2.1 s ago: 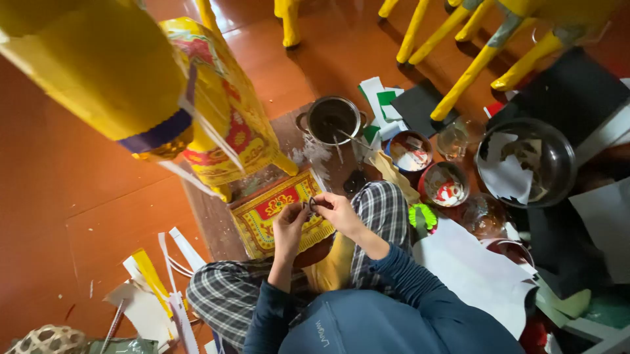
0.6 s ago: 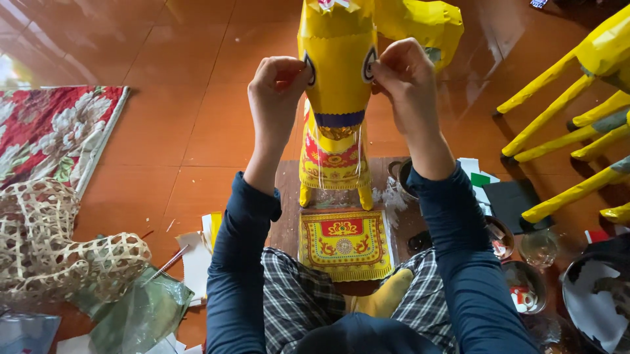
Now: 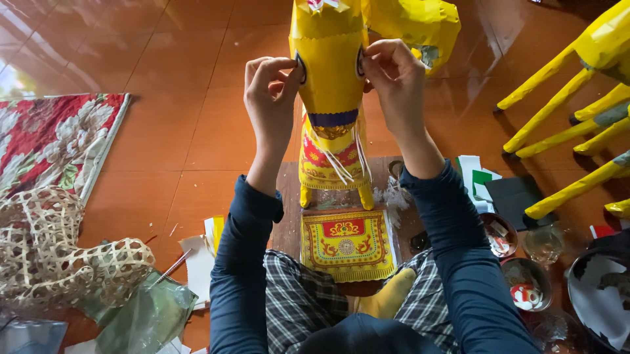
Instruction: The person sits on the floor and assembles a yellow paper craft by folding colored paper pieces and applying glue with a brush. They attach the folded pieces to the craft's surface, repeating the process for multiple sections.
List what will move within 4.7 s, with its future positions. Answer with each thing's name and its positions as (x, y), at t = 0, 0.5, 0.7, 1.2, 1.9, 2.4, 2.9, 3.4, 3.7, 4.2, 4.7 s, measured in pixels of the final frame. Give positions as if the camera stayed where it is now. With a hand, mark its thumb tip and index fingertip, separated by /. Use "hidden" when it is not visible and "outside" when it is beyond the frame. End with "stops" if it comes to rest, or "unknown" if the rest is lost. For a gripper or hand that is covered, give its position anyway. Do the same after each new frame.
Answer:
paper eye cutout: (300, 69) (299, 65) (299, 66) (318, 74) stops
small round gold paper piece: hidden hidden hidden hidden hidden hidden hidden (471, 260) (420, 251) (405, 246) hidden
left hand: (301, 71)/(295, 68) (300, 91)/(306, 68) (297, 91)/(305, 67) (281, 96)/(293, 65) (299, 196)/(305, 189) (429, 300)/(444, 292) (420, 299)/(444, 291) (427, 281)/(446, 263) (423, 255)/(427, 251) (408, 244)/(408, 243) (384, 235)/(384, 236)
right hand: (361, 63)/(364, 56) (358, 72)/(361, 53) (357, 73)/(360, 54) (368, 73)/(363, 59) (415, 200)/(419, 191) (520, 297)/(515, 297) (523, 284)/(528, 286) (472, 259)/(481, 254) (424, 252)/(421, 251) (407, 248)/(405, 244) (409, 223)/(405, 218)

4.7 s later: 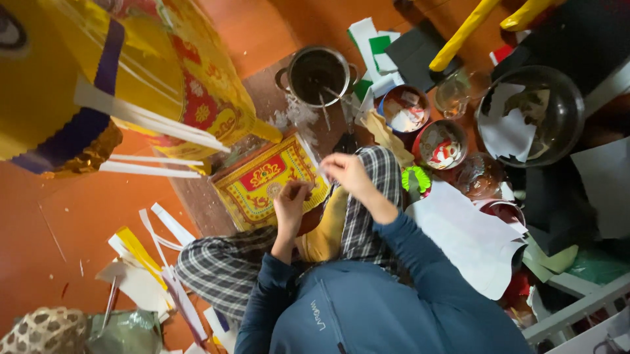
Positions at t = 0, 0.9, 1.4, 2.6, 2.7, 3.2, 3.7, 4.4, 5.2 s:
small round gold paper piece: hidden hidden hidden (276, 161) (274, 162) (118, 179) (90, 129) hidden hidden
small round gold paper piece: (322, 168) (311, 123) (305, 98) (280, 161) (275, 163) (252, 134) (176, 106) (176, 101) (163, 74)
left hand: (306, 186)/(306, 186) (286, 199)/(285, 197) (280, 178)/(284, 176) (275, 164)/(274, 155) (277, 167)/(276, 158) (123, 187)/(107, 178) (126, 150)/(91, 144) (154, 152)/(98, 146) (108, 150)/(37, 141)
right hand: (325, 167)/(319, 163) (313, 84)/(311, 84) (311, 99)/(306, 96) (290, 156)/(278, 158) (279, 167)/(268, 170) (256, 131)/(257, 136) (184, 115)/(169, 107) (180, 107)/(174, 94) (190, 102)/(191, 69)

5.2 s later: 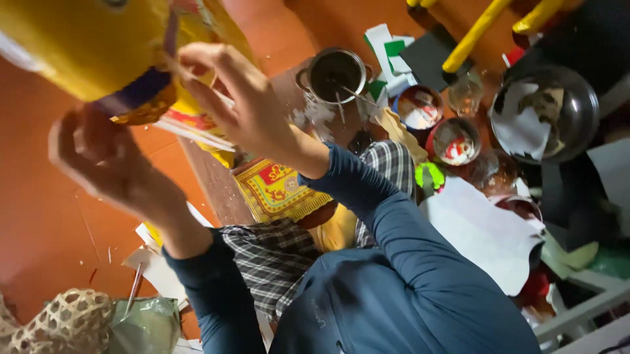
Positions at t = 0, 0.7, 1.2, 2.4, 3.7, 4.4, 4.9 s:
large white paper sheet: (480, 231) (491, 239) (475, 243) (481, 235) stops
bunch of red and white paper cutouts: hidden hidden (512, 245) (508, 238) (523, 248) (524, 232) (574, 231)
left hand: (125, 130)/(68, 114) (336, 203)/(340, 194) (346, 202)/(352, 197) (344, 200)/(352, 194) stops
right hand: (187, 83)/(185, 53) (449, 197)/(444, 194) (472, 237)/(474, 222) (497, 240)/(494, 234) (508, 268)/(523, 267) (508, 259)/(515, 257) (537, 261)/(552, 255)

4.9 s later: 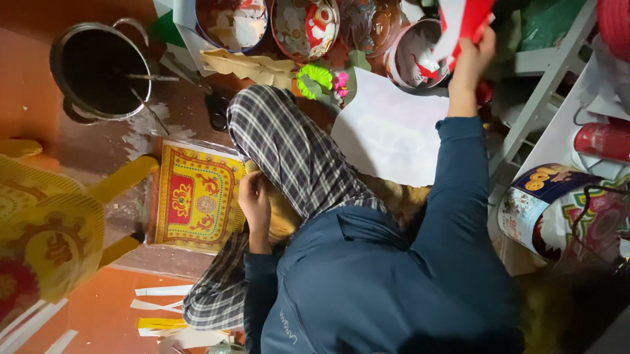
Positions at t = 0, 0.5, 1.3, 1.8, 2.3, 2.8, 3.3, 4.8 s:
bunch of red and white paper cutouts: (463, 22) outside outside stops
white feather-edged paper cutout: hidden hidden hidden hidden (340, 10) (202, 216) (219, 221) (202, 178)
left hand: (261, 182)/(261, 172) (256, 182)/(258, 173) (258, 173)/(258, 165) (260, 170)/(259, 162) (259, 159)/(255, 147) (202, 208)/(199, 202) (209, 206)/(211, 199) (204, 215)/(189, 215)
right hand: (465, 41)/(474, 20) (425, 9)/(421, 22) (417, 36)/(419, 32) (411, 22)/(417, 26) (345, 25)/(347, 17) (192, 206)/(171, 211) (199, 218)/(200, 217) (205, 172)/(199, 168)

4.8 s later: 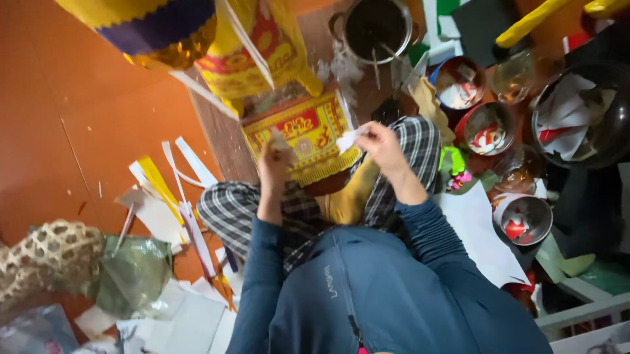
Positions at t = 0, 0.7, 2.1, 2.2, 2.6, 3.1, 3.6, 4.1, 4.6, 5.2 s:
white feather-edged paper cutout: (348, 141) (303, 149) outside outside outside stops
small white jagged paper piece: (280, 141) (240, 153) stops
left hand: (282, 150)/(276, 138) (305, 164)/(297, 135) outside outside outside outside outside (193, 93)/(180, 77) (309, 172)/(308, 167) (310, 176)/(309, 173)
right hand: (350, 140)/(353, 135) (314, 150)/(309, 145) outside outside outside outside outside (404, 68)/(411, 52) (467, 179)/(460, 181) (461, 149)/(460, 145)

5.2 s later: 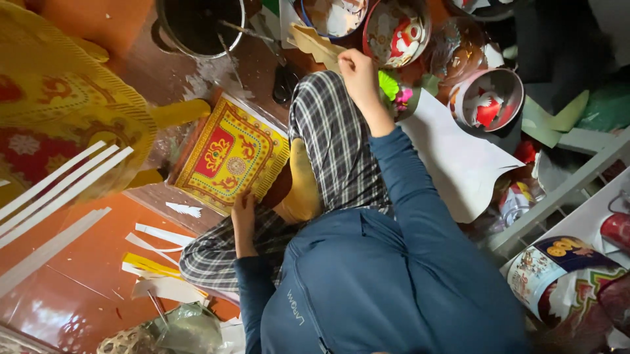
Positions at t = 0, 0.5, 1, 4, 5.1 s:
left hand: (251, 194)/(250, 189) (245, 194)/(243, 190) (244, 192)/(242, 188) outside outside

